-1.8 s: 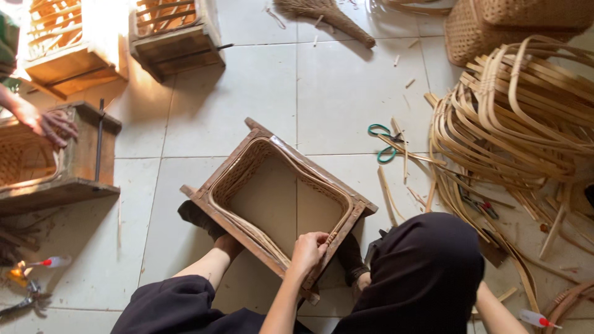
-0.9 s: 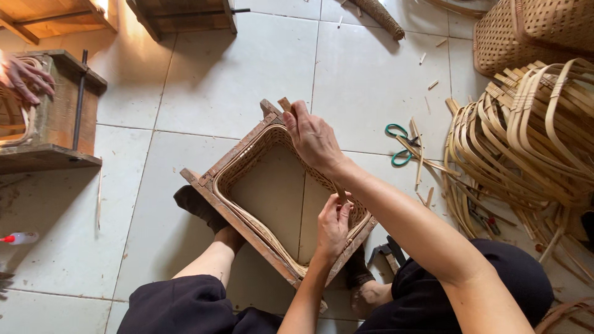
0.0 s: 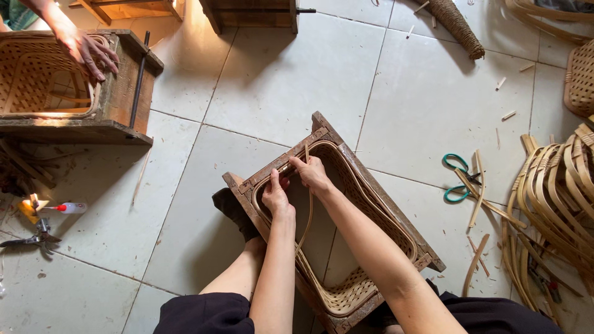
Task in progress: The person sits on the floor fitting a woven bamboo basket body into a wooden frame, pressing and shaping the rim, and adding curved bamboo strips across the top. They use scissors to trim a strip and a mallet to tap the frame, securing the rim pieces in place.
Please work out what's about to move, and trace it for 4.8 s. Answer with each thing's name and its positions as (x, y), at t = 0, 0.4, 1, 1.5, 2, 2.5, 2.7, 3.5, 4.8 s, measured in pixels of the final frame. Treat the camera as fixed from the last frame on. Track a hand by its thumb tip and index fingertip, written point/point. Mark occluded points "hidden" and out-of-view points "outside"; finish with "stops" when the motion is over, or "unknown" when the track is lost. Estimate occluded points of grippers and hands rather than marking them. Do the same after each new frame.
curved bamboo strip: (310, 204) (349, 199) (375, 215) (370, 212) (353, 203) (361, 198) (351, 196) stops
curved bamboo strip: hidden hidden hidden hidden hidden hidden hidden (483, 262) (344, 243)
left hand: (273, 165)/(279, 170) (322, 178)/(337, 179) (391, 234)/(392, 227) (387, 233)/(391, 229) (372, 231)/(374, 230) (378, 218)/(376, 217) (367, 217)/(357, 212) (331, 270)/(332, 259) (353, 253)/(356, 243)
right hand: (283, 150)/(291, 163) (316, 115)/(318, 125) (331, 135)/(341, 139) (333, 149)/(340, 143) (321, 177)/(320, 160) (322, 169)/(319, 146) (424, 177)/(420, 164) (452, 224)/(462, 222) (298, 162)/(308, 163)

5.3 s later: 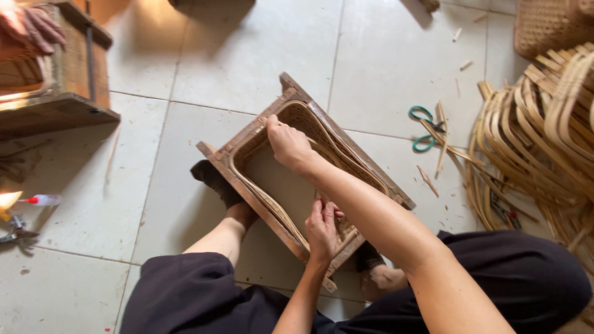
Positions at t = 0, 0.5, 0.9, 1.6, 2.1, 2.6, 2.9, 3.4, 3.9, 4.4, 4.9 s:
wooden frame with woven basket: (306, 181) (306, 181) (306, 181) (308, 176) (306, 147) (314, 134) (303, 144) (296, 164) (300, 163) (296, 161) (293, 161)
curved bamboo strip: (314, 186) (308, 184) (310, 184) (327, 135) stops
hammer with wooden handle: (409, 255) (409, 255) (409, 255) (409, 255) (409, 255) (409, 255) (409, 255) (409, 255) (418, 261) (470, 195) (461, 182)
black-bladed knife: (415, 245) (415, 245) (415, 245) (415, 245) (415, 245) (415, 245) (415, 245) (440, 251) (462, 237) stops
left hand: (331, 202)/(334, 201) (328, 199)/(333, 203) (330, 198)/(334, 200) (263, 224)/(262, 202) (250, 190)/(244, 163) (302, 194)/(310, 166) (299, 205)/(305, 176) (317, 222)/(312, 194) (320, 223)/(316, 197) (321, 224)/(321, 195) (323, 225)/(323, 197)
right hand: (280, 145)/(277, 130) (278, 156)/(274, 142) (278, 155)/(274, 143) (318, 272)/(311, 238) (350, 229)/(331, 199) (422, 158)/(420, 141) (403, 242)/(407, 235) (416, 240)/(423, 239) (392, 259)/(399, 251) (403, 199)/(392, 179) (395, 189)/(378, 175)

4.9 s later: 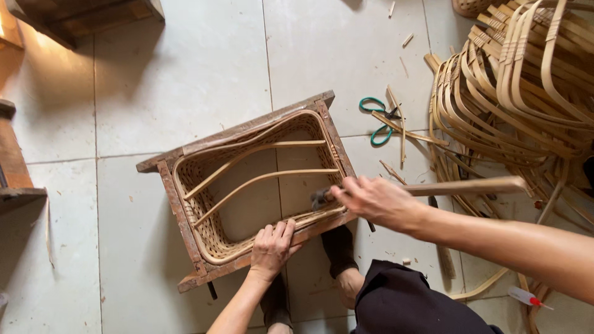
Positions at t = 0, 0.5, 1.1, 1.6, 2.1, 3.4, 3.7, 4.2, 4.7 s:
wooden frame with woven basket: (251, 188) (264, 192) (264, 195) (257, 200) (265, 197) stops
short bamboo strip: (403, 144) (403, 144) (403, 144) (404, 144) (432, 108) (327, 189) (325, 189) stops
hammer with wooden handle: (418, 190) (372, 121) (368, 128) (368, 163) stops
left hand: (298, 246)/(291, 219) (277, 162)/(256, 134) (264, 151)/(247, 128) (306, 258)/(294, 230) (309, 255)/(301, 230) (274, 147)/(267, 139) (273, 147)/(265, 142) (263, 153)/(259, 142) (262, 150)/(257, 142)
right hand: (361, 196)/(340, 184) (360, 140)/(359, 117) (363, 149)/(368, 130) (385, 162)/(401, 155) (459, 103)/(457, 100) (298, 138)/(303, 146) (295, 140)/(298, 148) (277, 149)/(272, 118) (272, 146)/(269, 122)

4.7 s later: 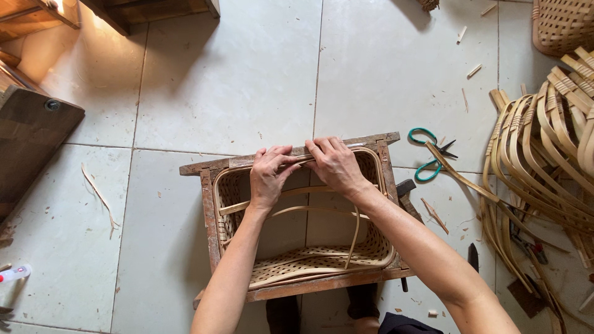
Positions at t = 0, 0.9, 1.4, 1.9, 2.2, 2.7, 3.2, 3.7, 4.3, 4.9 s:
short bamboo strip: (357, 215) (357, 223) (458, 188) (467, 231) stops
green-handled scissors: (432, 153) (432, 153) (432, 153) (432, 153) (432, 153) (430, 153) (503, 124) (390, 161) (368, 150) (365, 157)
left hand: (297, 166)/(294, 158) (292, 167)/(290, 164) (291, 164)/(297, 160) (293, 170)/(296, 164) (291, 176)/(298, 169) (300, 190)/(301, 170) (301, 192)/(301, 174) stops
right hand: (308, 163)/(309, 138) (329, 171)/(339, 180) (436, 173)/(449, 160) (412, 159)/(424, 149) (409, 168)/(405, 159) (427, 170)/(435, 166) (493, 140)/(475, 126) (385, 171)/(394, 151) (371, 161)/(370, 135) (364, 165)/(371, 142)

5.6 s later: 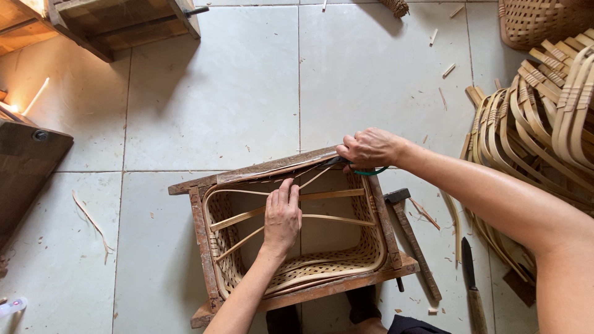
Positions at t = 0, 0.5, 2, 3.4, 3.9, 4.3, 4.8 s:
green-handled scissors: (345, 162) (341, 160) (341, 164) (323, 171) (321, 168) (314, 168) (311, 169)
left hand: (295, 206)/(294, 184) (295, 205)/(295, 184) (295, 208)/(294, 185) (297, 206)/(296, 185) (300, 211)/(298, 186) (302, 217)/(298, 200) (303, 219)/(298, 209)
right hand: (347, 169)/(354, 146) (340, 173)/(342, 145) (342, 173)/(346, 150) (322, 174)/(326, 155) (321, 178)/(321, 153) (314, 183)/(312, 153) (312, 177)/(312, 154)

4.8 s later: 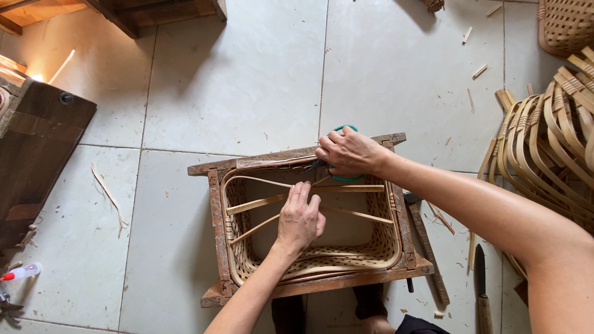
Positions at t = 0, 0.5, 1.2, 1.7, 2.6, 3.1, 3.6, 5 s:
green-handled scissors: (328, 161) (326, 163) (323, 164) (311, 167) (304, 166) (300, 166) (299, 168) (453, 200)
left hand: (315, 211)/(312, 201) (316, 213)/(312, 203) (317, 215)/(312, 204) (320, 217)/(313, 211) (322, 220)/(313, 216) (322, 220)/(314, 215) (320, 219)/(313, 214) (345, 263)/(350, 254)
right hand: (328, 170)/(329, 147) (327, 157)/(331, 148) (321, 163)/(329, 150) (312, 163)/(314, 153) (302, 173)/(306, 154) (299, 162)/(304, 154) (294, 159)/(302, 154) (455, 197)/(441, 199)

